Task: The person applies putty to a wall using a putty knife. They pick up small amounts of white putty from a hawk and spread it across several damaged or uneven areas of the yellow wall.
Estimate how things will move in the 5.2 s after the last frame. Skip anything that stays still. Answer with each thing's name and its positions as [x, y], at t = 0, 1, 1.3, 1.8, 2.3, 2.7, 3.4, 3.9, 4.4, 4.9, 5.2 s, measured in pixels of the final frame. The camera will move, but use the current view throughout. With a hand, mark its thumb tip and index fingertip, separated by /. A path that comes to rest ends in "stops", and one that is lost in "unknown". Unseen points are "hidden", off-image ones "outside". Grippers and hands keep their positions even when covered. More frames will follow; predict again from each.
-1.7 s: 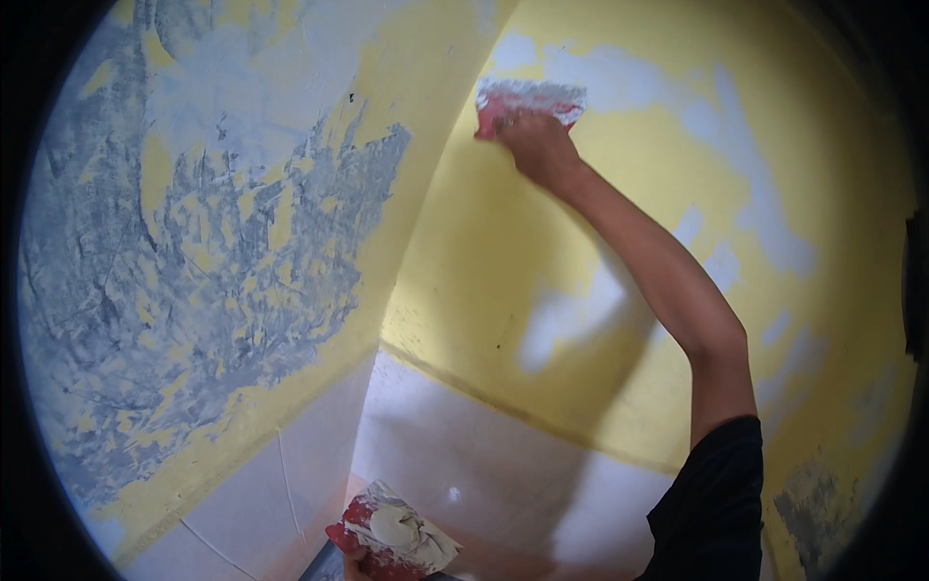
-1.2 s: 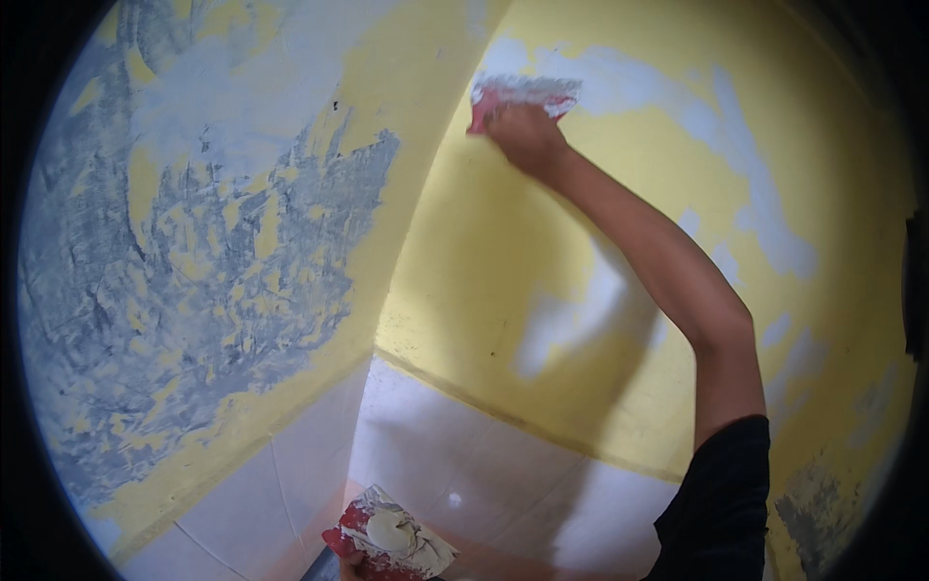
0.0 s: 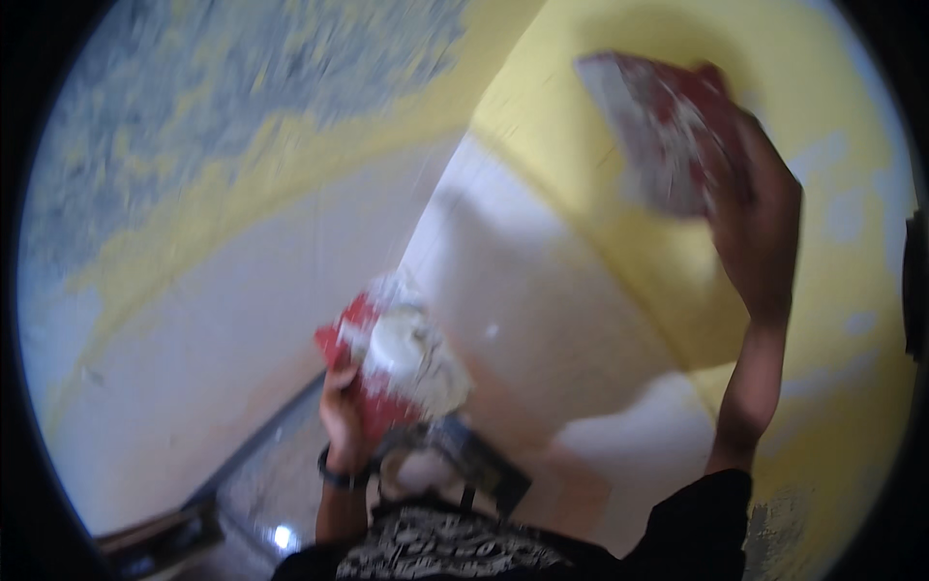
red putty scraper: [668, 134] [517, 378] [512, 410] [517, 399] [814, 14] hidden outside outside outside hidden [807, 45]
red scraper with putty blob: [395, 357] [385, 397] [382, 387] [401, 371] [415, 352] [402, 354] [387, 348] [397, 353] [417, 352] stops
left hand: [347, 368]/[361, 335] [332, 362]/[354, 359] [338, 355]/[361, 351] [350, 363]/[376, 348] [369, 356]/[396, 330] [359, 356]/[382, 342] [341, 357]/[362, 351] [353, 362]/[372, 360] [372, 359]/[390, 355] [381, 362]/[400, 349] [374, 366]/[394, 354]
right hand: [701, 142]/[685, 96] [545, 339]/[531, 301] [532, 368]/[511, 333] [537, 368]/[506, 341] unknown

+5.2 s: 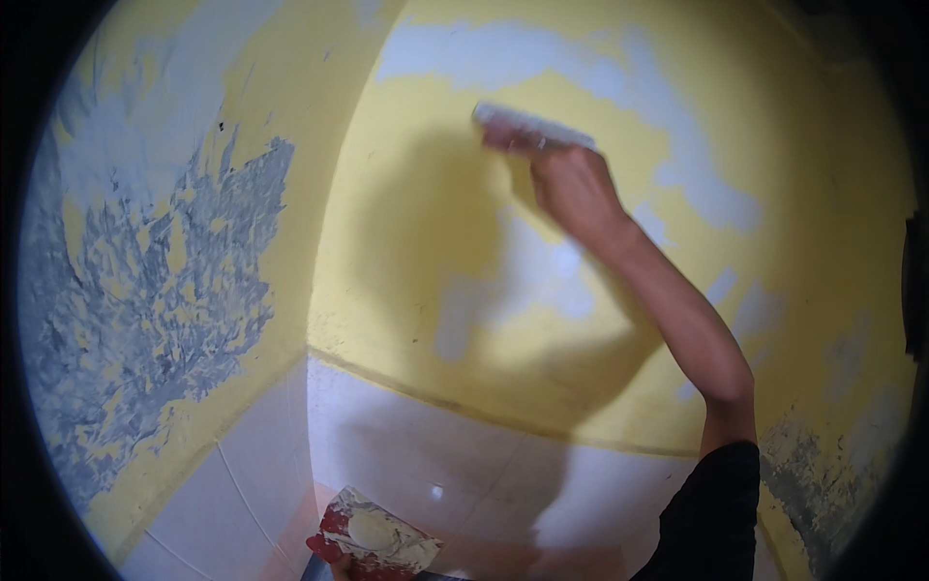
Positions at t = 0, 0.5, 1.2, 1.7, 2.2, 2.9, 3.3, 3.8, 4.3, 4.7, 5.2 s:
red putty scraper: [531, 132] [589, 131] [597, 201] [485, 514] [493, 532] [500, 520] [643, 204] [603, 124] [597, 68] [636, 32] outside
red scraper with putty blob: [373, 536] [379, 544] [385, 553] [387, 562] [393, 552] [415, 527] [412, 528] [383, 541] [387, 535] [394, 531] [413, 500]
left hand: [344, 556]/[356, 543] [351, 567]/[358, 551] [355, 568]/[359, 550] [344, 573]/[347, 540] [350, 564]/[363, 548] [382, 540]/[393, 528] [380, 542]/[386, 520] [354, 553]/[355, 535] [356, 551]/[368, 538] [363, 549]/[371, 537] [383, 525]/[396, 514]
right hand: [545, 157]/[526, 140] [598, 163]/[577, 144] [600, 243]/[583, 212] [524, 481]/[512, 451] [515, 501]/[498, 474] [518, 495]/[496, 478] [676, 207]/[675, 182] [605, 145]/[577, 119] [599, 92]/[572, 77] [659, 53]/[643, 28] outside

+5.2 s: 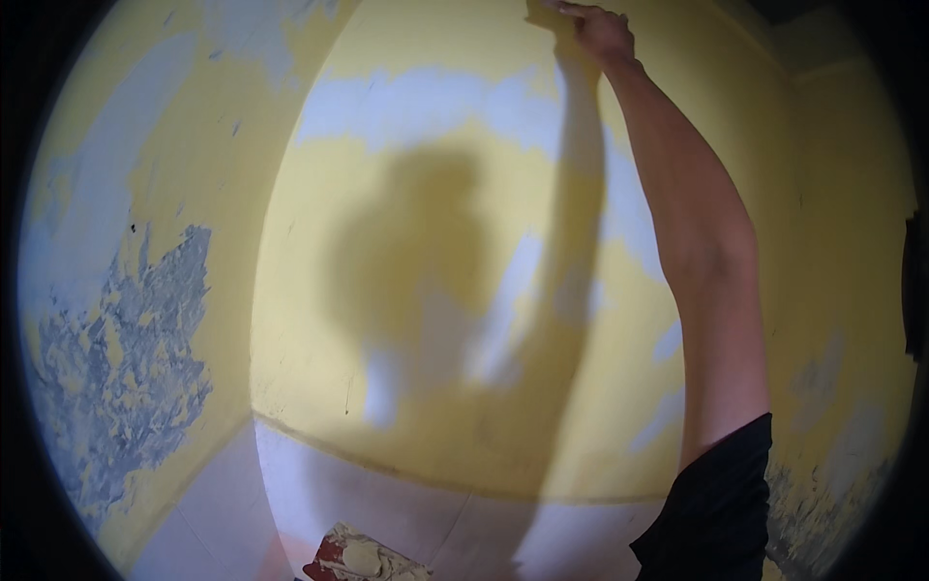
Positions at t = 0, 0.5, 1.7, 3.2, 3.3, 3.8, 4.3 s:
red putty scraper: [566, 7] [611, 42] [470, 580] [481, 565] [481, 567] [480, 568] [492, 566]
red scraper with putty blob: [363, 558] [368, 549] outside outside outside outside outside
left hand: [335, 580]/[349, 569] [340, 572]/[358, 556] outside outside outside outside/[395, 578] outside/[378, 579]
right hand: [584, 22]/[565, 6] [614, 55]/[595, 37] [484, 557]/[472, 524] [497, 548]/[474, 520] [497, 548]/[474, 521] [496, 558]/[464, 544] [508, 554]/[486, 533]

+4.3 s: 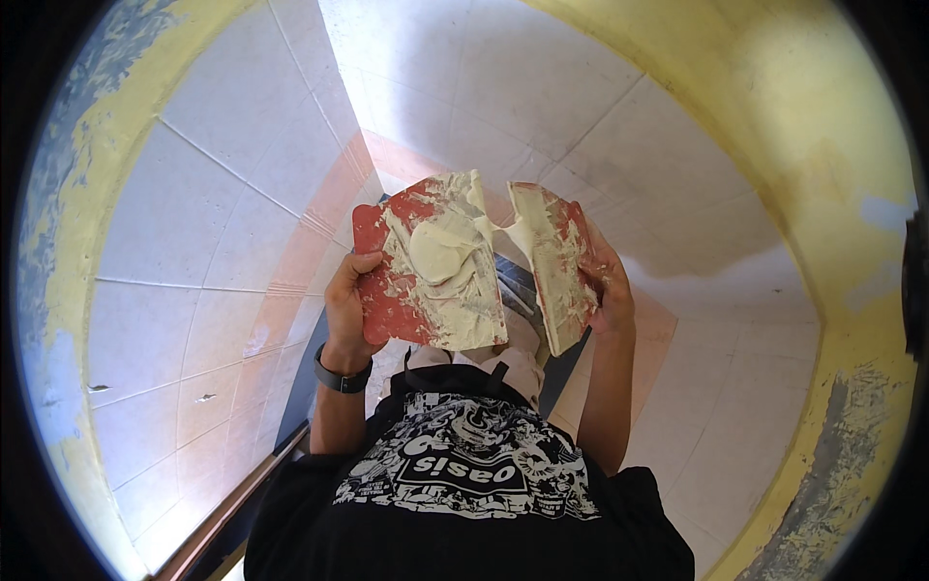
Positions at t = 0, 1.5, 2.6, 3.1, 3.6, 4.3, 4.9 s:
red putty scraper: [555, 264] [558, 278] [714, 137] hidden hidden hidden hidden
red scraper with putty blob: [431, 263] [425, 271] [424, 256] [407, 201] [398, 174] [412, 174] [419, 189]
left hand: [368, 256]/[396, 238] [371, 244]/[397, 237] [383, 252]/[405, 223] [399, 208]/[423, 192] [398, 189]/[423, 179] [394, 190]/[419, 181] [394, 203]/[418, 195]
right hand: [581, 259]/[572, 212] [590, 255]/[567, 193] [752, 194]/[752, 136] unknown

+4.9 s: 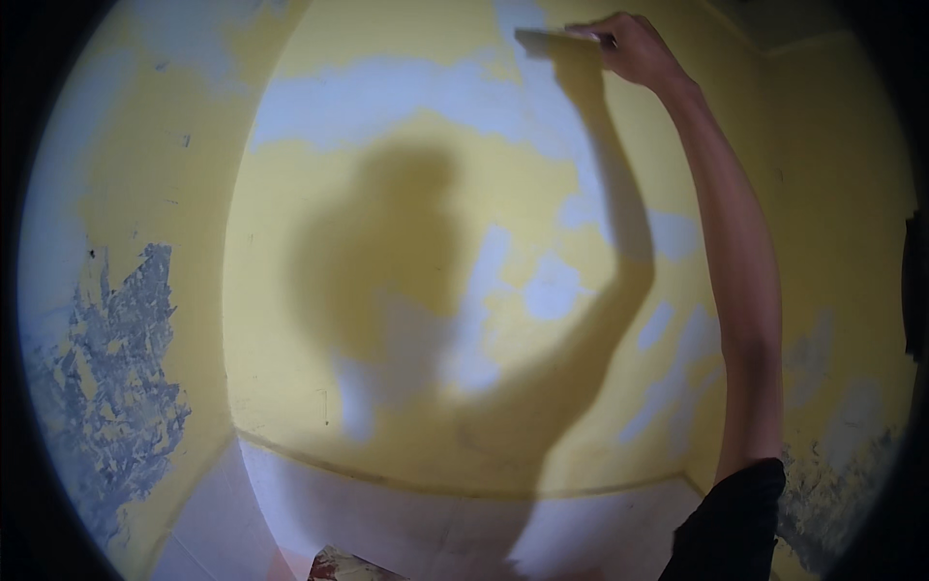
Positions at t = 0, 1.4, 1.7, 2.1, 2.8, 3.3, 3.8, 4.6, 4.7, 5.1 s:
red putty scraper: [569, 35] [576, 549] [584, 543] [581, 537] [574, 544] [634, 425] [669, 129] [661, 133] [663, 161] [674, 160]
red scraper with putty blob: [351, 566] [476, 542] [474, 520] [478, 518] [483, 524] [540, 472] [556, 437] [526, 464] [527, 465] [539, 450]
left hand: [336, 577]/[350, 570] [441, 538]/[448, 515] [437, 513]/[454, 508] [446, 515]/[464, 509] [451, 511]/[466, 509] [517, 466]/[514, 462] [538, 435]/[534, 427] [508, 460]/[503, 462] [503, 456]/[502, 455] [512, 441]/[518, 441]
right hand: [586, 54]/[563, 35] [611, 525]/[611, 495] [617, 522]/[623, 481] [608, 518]/[613, 480] [596, 517]/[579, 496] [655, 401]/[624, 402] [677, 159]/[680, 131] [672, 160]/[662, 132] [674, 181]/[661, 157] [683, 186]/[678, 160]

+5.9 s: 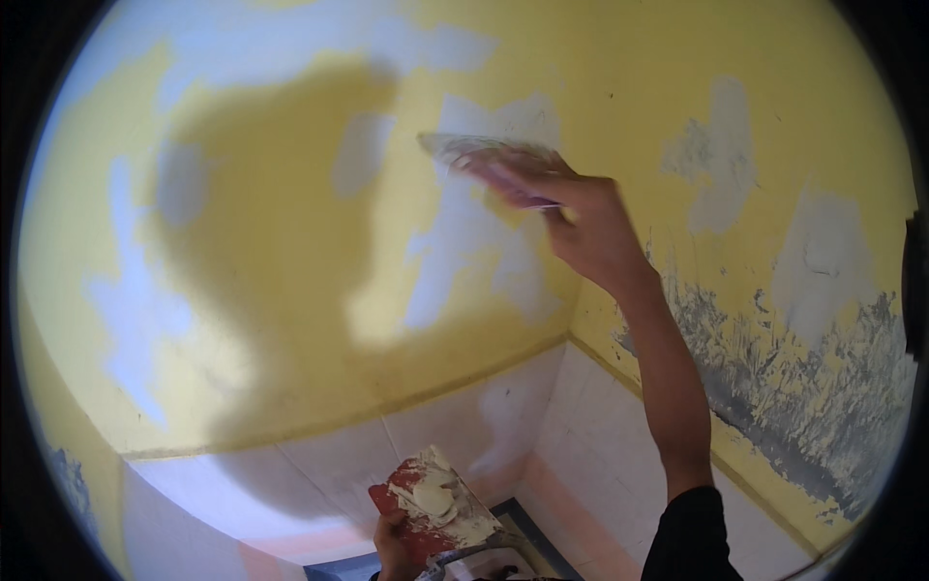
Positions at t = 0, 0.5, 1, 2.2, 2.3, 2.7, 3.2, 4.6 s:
red putty scraper: [493, 164] [508, 486] [512, 491] [578, 298] [614, 209] [625, 123] hidden [580, 113]
red scraper with putty blob: [433, 505] [419, 501] [423, 497] [423, 475] [424, 476] [421, 480] [421, 476] [414, 483]
left hand: [402, 514]/[416, 494] [383, 517]/[398, 504] [392, 507]/[411, 493] [384, 488]/[401, 464] [391, 483]/[397, 470] [406, 488]/[397, 473] [402, 483]/[401, 467] [385, 487]/[389, 475]
right hand: [540, 204]/[506, 168] [529, 463]/[521, 423] [528, 466]/[520, 437] [619, 307]/[606, 279] [655, 219]/[653, 195] [632, 115]/[643, 95] [599, 23]/[609, 26] [597, 146]/[570, 113]

